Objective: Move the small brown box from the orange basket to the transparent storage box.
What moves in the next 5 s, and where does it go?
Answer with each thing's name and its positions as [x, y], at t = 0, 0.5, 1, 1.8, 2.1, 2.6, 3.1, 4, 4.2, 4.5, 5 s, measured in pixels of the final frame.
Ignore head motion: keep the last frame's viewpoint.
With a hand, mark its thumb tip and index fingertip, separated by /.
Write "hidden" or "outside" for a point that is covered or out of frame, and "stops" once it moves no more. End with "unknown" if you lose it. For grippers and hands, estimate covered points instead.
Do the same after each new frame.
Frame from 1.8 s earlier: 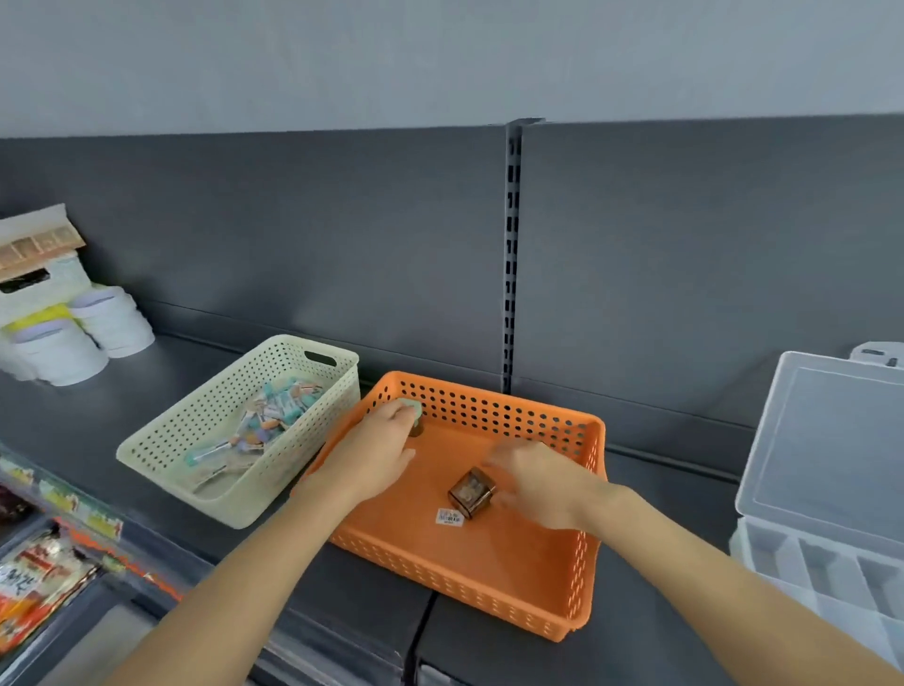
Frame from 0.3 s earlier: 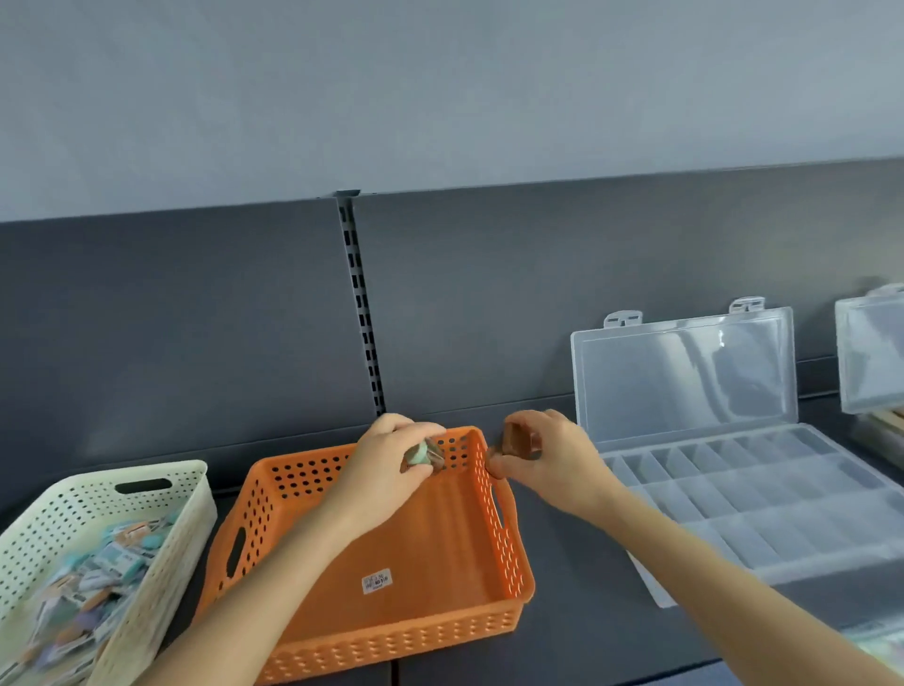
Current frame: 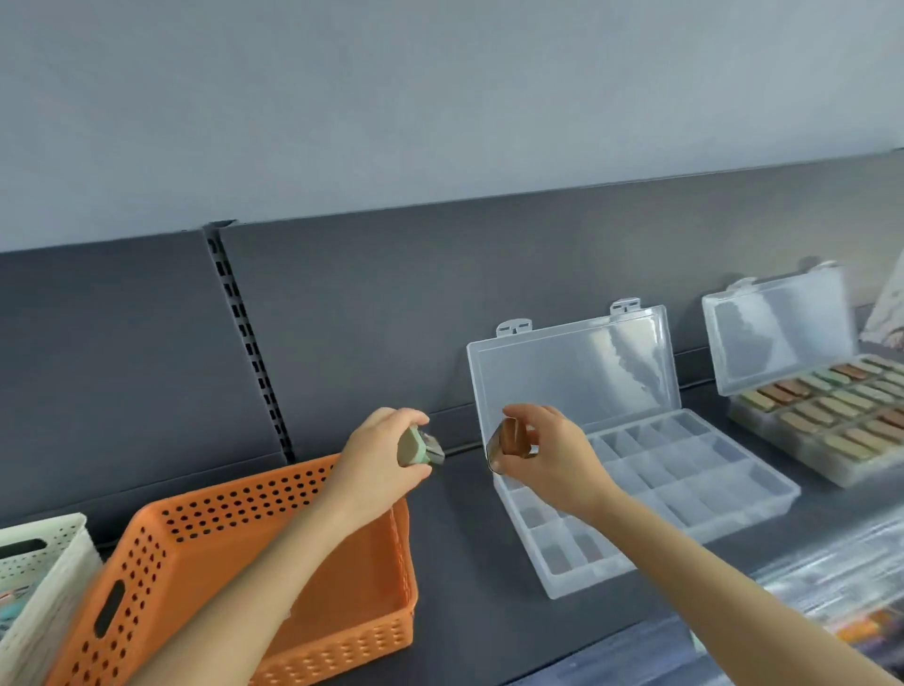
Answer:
small brown box: [510, 440] [786, 421] outside outside outside outside outside outside stops
small green box: [420, 447] [682, 431] [817, 411] outside outside outside stops
left hand: [426, 465]/[429, 417] [713, 442]/[690, 406] [850, 425]/[832, 387] outside outside outside outside outside/[869, 385] outside/[856, 382] outside/[842, 385] outside/[834, 369]
right hand: [496, 454]/[500, 409] [764, 426]/[759, 392] outside outside outside outside outside outside outside outside/[902, 382] outside/[903, 365]

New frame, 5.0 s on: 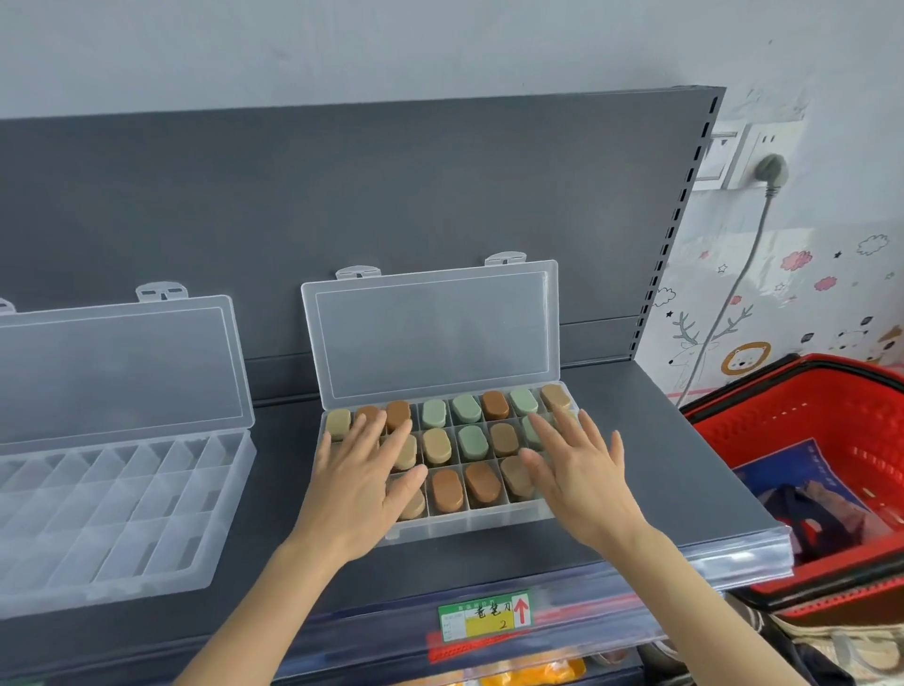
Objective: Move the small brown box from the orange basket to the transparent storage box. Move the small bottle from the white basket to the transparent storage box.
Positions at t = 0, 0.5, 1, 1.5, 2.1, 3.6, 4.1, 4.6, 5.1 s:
left hand: [417, 464]/[408, 408] [335, 510]/[300, 447] [12, 621]/outside outside outside outside outside outside outside
right hand: [527, 446]/[529, 413] [411, 494]/[415, 449] [136, 563]/[142, 499] outside outside outside outside outside outside

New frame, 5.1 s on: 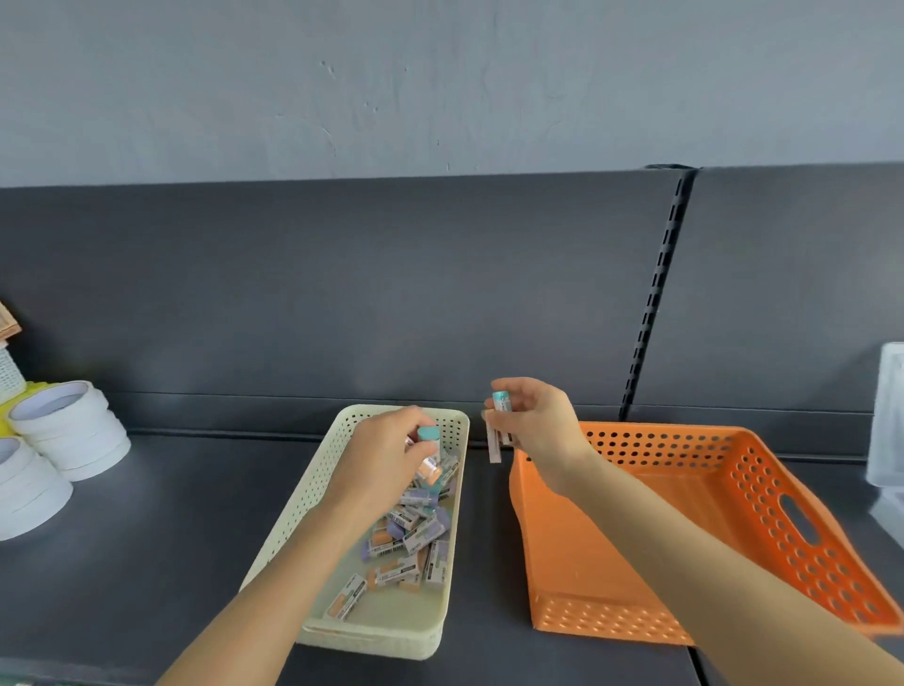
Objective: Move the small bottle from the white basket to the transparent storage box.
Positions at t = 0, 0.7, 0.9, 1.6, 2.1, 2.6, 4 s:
small teal-capped bottle: [428, 437] [750, 428] [852, 443] outside outside outside outside
small orange-capped bottle: [428, 470] [719, 460] [812, 473] outside [895, 516] [888, 519] [890, 491]
small teal-capped bottle: [503, 414] [830, 444] outside outside outside outside outside
small orange-capped bottle: [493, 438] [838, 474] outside outside outside outside outside
left hand: [432, 438]/[433, 430] [735, 433]/[748, 430] [832, 444]/[844, 440] outside outside outside/[901, 481] outside
right hand: [488, 411]/[494, 380] [805, 443]/[799, 407] [891, 468]/[881, 433] outside outside outside outside

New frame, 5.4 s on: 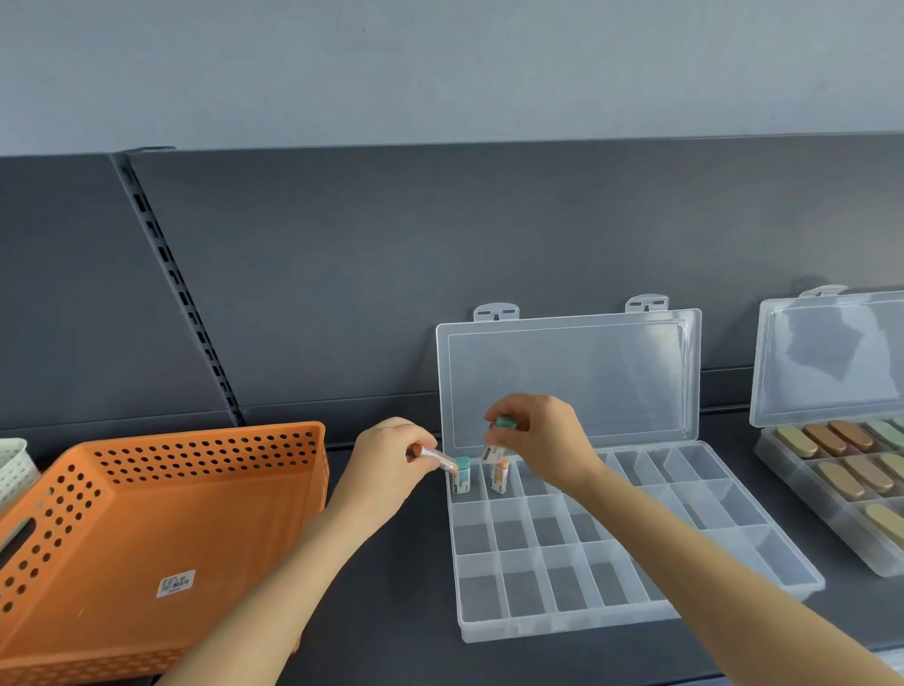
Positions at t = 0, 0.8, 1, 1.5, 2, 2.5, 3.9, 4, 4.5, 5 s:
small orange-capped bottle: [439, 458] [434, 468] [464, 462] [500, 475] stops
small teal-capped bottle: [499, 437] [461, 466] stops
left hand: [437, 449]/[434, 437] [431, 448]/[432, 437] [462, 448]/[460, 436] [509, 474]/[504, 465] [487, 483]/[474, 419] [472, 481]/[457, 416] [104, 622]/[75, 516] outside outside outside
right hand: [489, 427]/[486, 417] [485, 455]/[468, 435] [541, 422]/[512, 412] [556, 429]/[527, 423] [493, 465]/[496, 451] [494, 466]/[487, 458] [148, 596]/[168, 490] [95, 607]/[119, 503] outside outside

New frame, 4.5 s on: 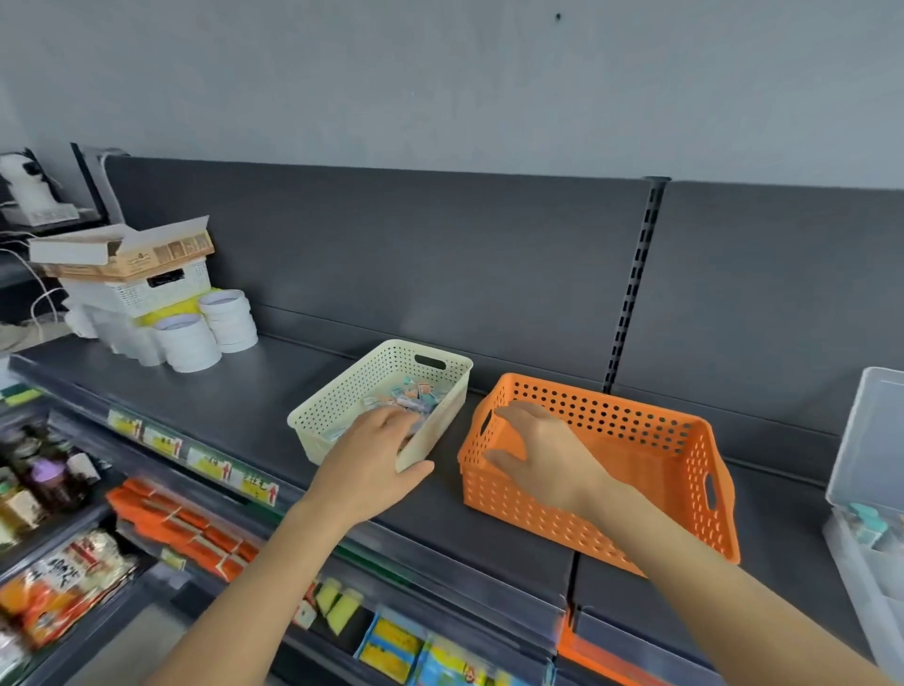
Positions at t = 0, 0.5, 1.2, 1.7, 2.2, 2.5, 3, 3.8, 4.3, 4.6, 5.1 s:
small purple-capped bottle: hidden hidden hidden [380, 376] [376, 379] [367, 374] [368, 366] [510, 371] [775, 466] [858, 497] outside
small orange-capped bottle: hidden hidden hidden hidden [380, 386] [373, 379] [373, 372] [517, 379] [787, 479] [874, 509] outside
small teal-capped bottle: hidden hidden hidden hidden hidden hidden [403, 363] [562, 404] [900, 529] outside outside
small teal-capped bottle: hidden hidden hidden hidden hidden hidden hidden [586, 407] outside outside outside
left hand: [432, 456]/[420, 405] [396, 408]/[405, 375] [403, 413]/[413, 399] [389, 382]/[385, 379] [381, 381]/[383, 379] [374, 378]/[370, 373] [375, 372]/[374, 367] [517, 380]/[518, 372] [786, 483]/[788, 486] [876, 509]/[876, 497] outside
right hand: [487, 448]/[496, 400] [457, 384]/[456, 362] [443, 372]/[443, 358] [442, 396]/[433, 390] [429, 392]/[429, 393] [425, 407]/[420, 407] [405, 375]/[410, 382] [562, 404]/[568, 394] [894, 521]/[884, 510] outside outside

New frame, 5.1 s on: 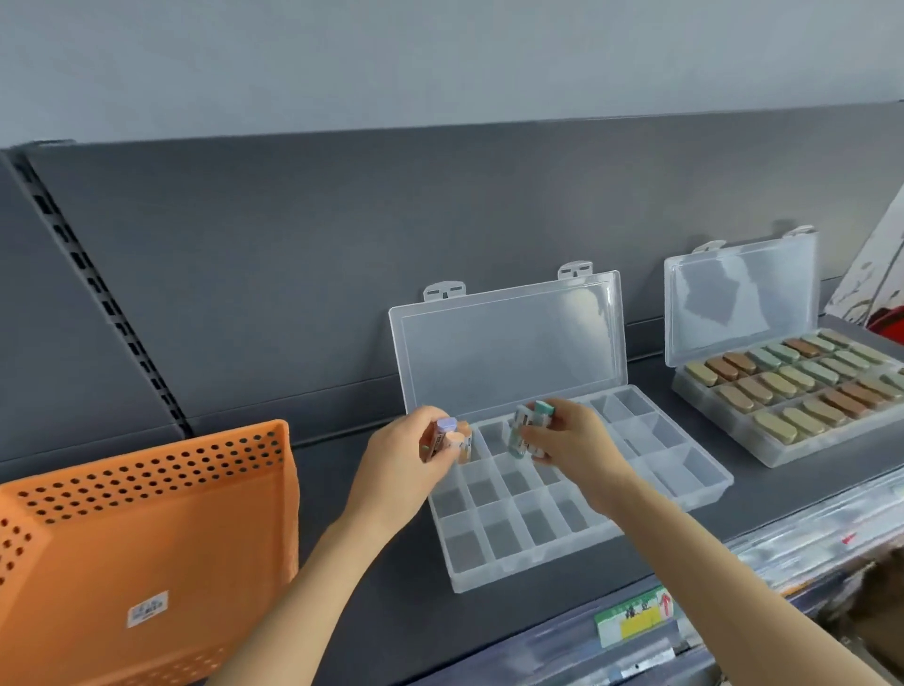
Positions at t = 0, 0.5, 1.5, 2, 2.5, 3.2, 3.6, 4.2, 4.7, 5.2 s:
small purple-capped bottle: [441, 433] [457, 432] [459, 428] [458, 428] [471, 423] [476, 431] [449, 477] [439, 481] stops
small orange-capped bottle: [453, 440] [471, 435] [471, 433] [470, 433] [482, 429] [503, 432] [492, 460] [483, 472] [481, 479] [481, 479]
small teal-capped bottle: [520, 431] [511, 407] [507, 432] [507, 432] [507, 432] hidden hidden hidden hidden hidden
small teal-capped bottle: [540, 421] [544, 382] [518, 387] [512, 418] stops
left hand: [454, 437]/[453, 428] [468, 433]/[465, 421] [465, 430]/[468, 419] [466, 431]/[465, 419] [477, 429]/[480, 417] [476, 422]/[478, 422] [452, 467]/[454, 467] [448, 471]/[435, 448] [455, 469]/[433, 425] [384, 454]/[355, 396]
right hand: [530, 435]/[521, 424] [514, 402]/[511, 397] [503, 404]/[503, 386] [501, 417]/[498, 417] [506, 412]/[499, 400] [509, 431]/[512, 420] [496, 448]/[488, 446] [479, 458]/[473, 459] [489, 444]/[466, 420] [416, 434]/[400, 397]

